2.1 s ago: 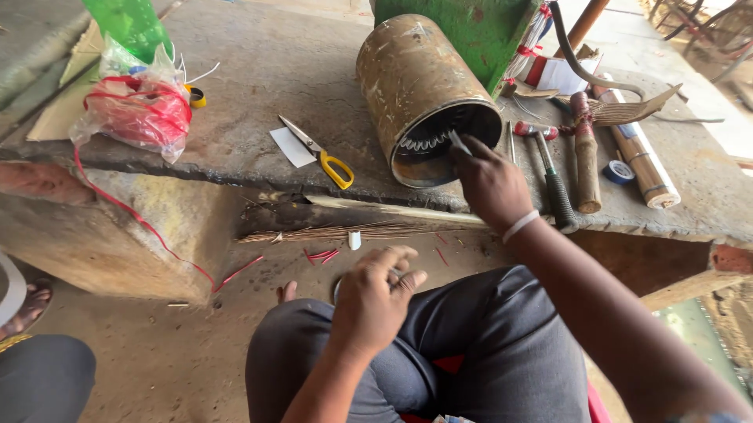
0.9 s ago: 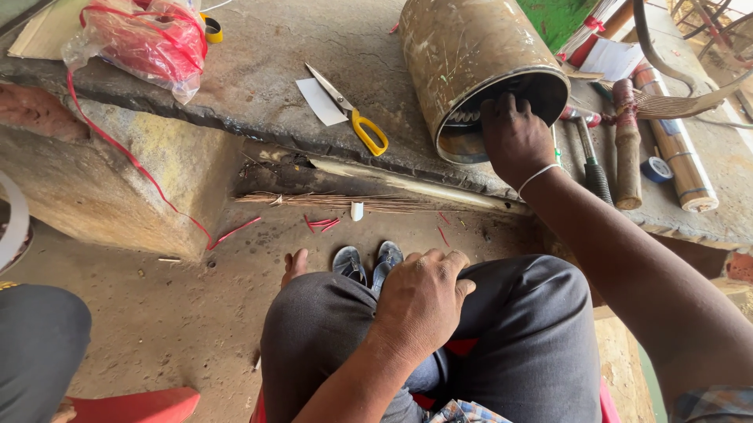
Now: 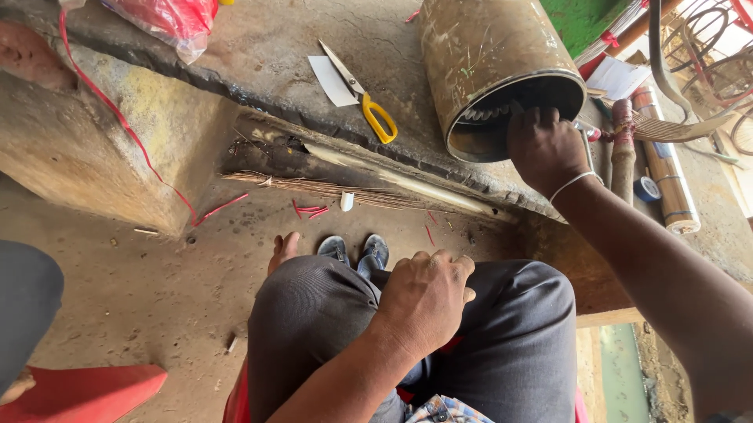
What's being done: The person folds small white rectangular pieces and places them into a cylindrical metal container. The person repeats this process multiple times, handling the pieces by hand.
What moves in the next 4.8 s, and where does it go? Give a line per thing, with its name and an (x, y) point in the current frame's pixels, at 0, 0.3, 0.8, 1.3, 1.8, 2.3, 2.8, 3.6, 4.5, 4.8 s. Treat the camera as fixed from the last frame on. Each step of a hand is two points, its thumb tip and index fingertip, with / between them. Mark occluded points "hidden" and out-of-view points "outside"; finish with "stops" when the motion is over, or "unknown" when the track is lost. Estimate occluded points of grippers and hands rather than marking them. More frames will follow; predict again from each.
left hand: (473, 296)/(457, 277) (472, 298)/(456, 280) (469, 302)/(451, 284) (465, 302)/(446, 284) (461, 306)/(443, 287) (455, 302)/(442, 289) (447, 297)/(442, 287) (443, 295)/(439, 287) (449, 305)/(436, 283) (428, 236)/(407, 222)
right hand: (520, 134)/(518, 105) (517, 122)/(518, 117) (511, 126)/(516, 114) (510, 113)/(515, 113) (523, 110)/(523, 115) (526, 112)/(526, 115) (521, 103)/(532, 113) (509, 107)/(516, 120) (481, 163)/(504, 138) (482, 161)/(503, 138)

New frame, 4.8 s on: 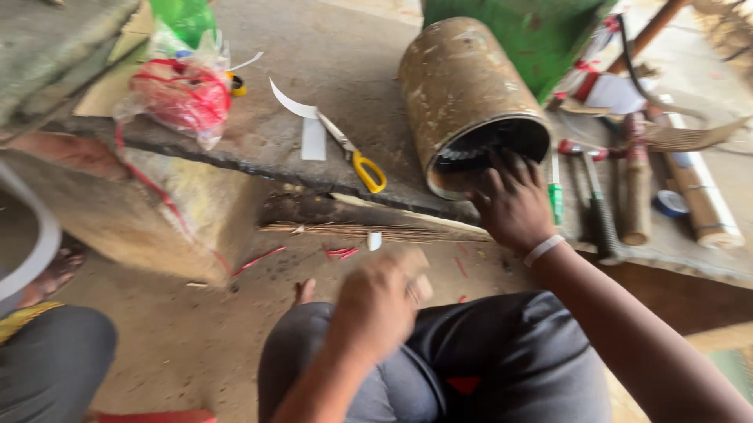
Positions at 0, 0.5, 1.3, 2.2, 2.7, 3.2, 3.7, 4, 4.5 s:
white rectangular paper strip: (291, 103) (292, 125) (295, 157) (528, 357) (525, 357) (521, 356) (518, 356) (528, 358) (522, 340)
yellow-handled scissors: (354, 153) (342, 167) (325, 163) stops
left hand: (418, 275)/(398, 262) (279, 137)/(264, 112) (250, 178)/(249, 179) (447, 308)/(448, 296) unknown
right hand: (470, 195)/(486, 171) (337, 221)/(336, 178) (384, 246)/(376, 219) (475, 314)/(470, 299) (458, 310)/(449, 301) (472, 313)/(463, 305) (470, 310)/(462, 303) (475, 308)/(466, 303) (476, 309)/(467, 305)

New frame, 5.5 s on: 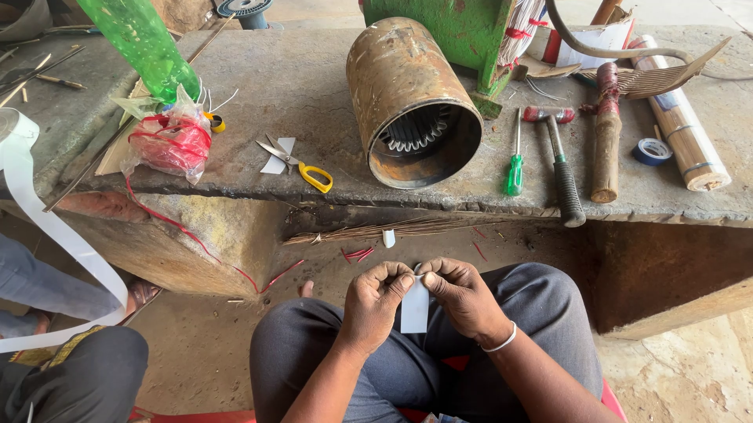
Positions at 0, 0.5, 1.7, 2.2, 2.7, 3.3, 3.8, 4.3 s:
white rectangular paper strip: (414, 304) (412, 302) hidden (394, 284) (392, 294) (399, 292) (406, 290) (400, 294)
left hand: (411, 277)/(414, 278) (409, 276)/(412, 279) (397, 285)/(395, 277) (390, 287)/(387, 275) (382, 282)/(382, 272) (397, 290)/(394, 289) (396, 292)/(393, 289) (384, 282)/(379, 283)
right hand: (427, 278)/(419, 275) (429, 276)/(419, 275) (432, 290)/(424, 294) (429, 281)/(426, 286) (431, 281)/(425, 278) (424, 297)/(426, 289) (424, 288)/(426, 286) (423, 288)/(414, 284)

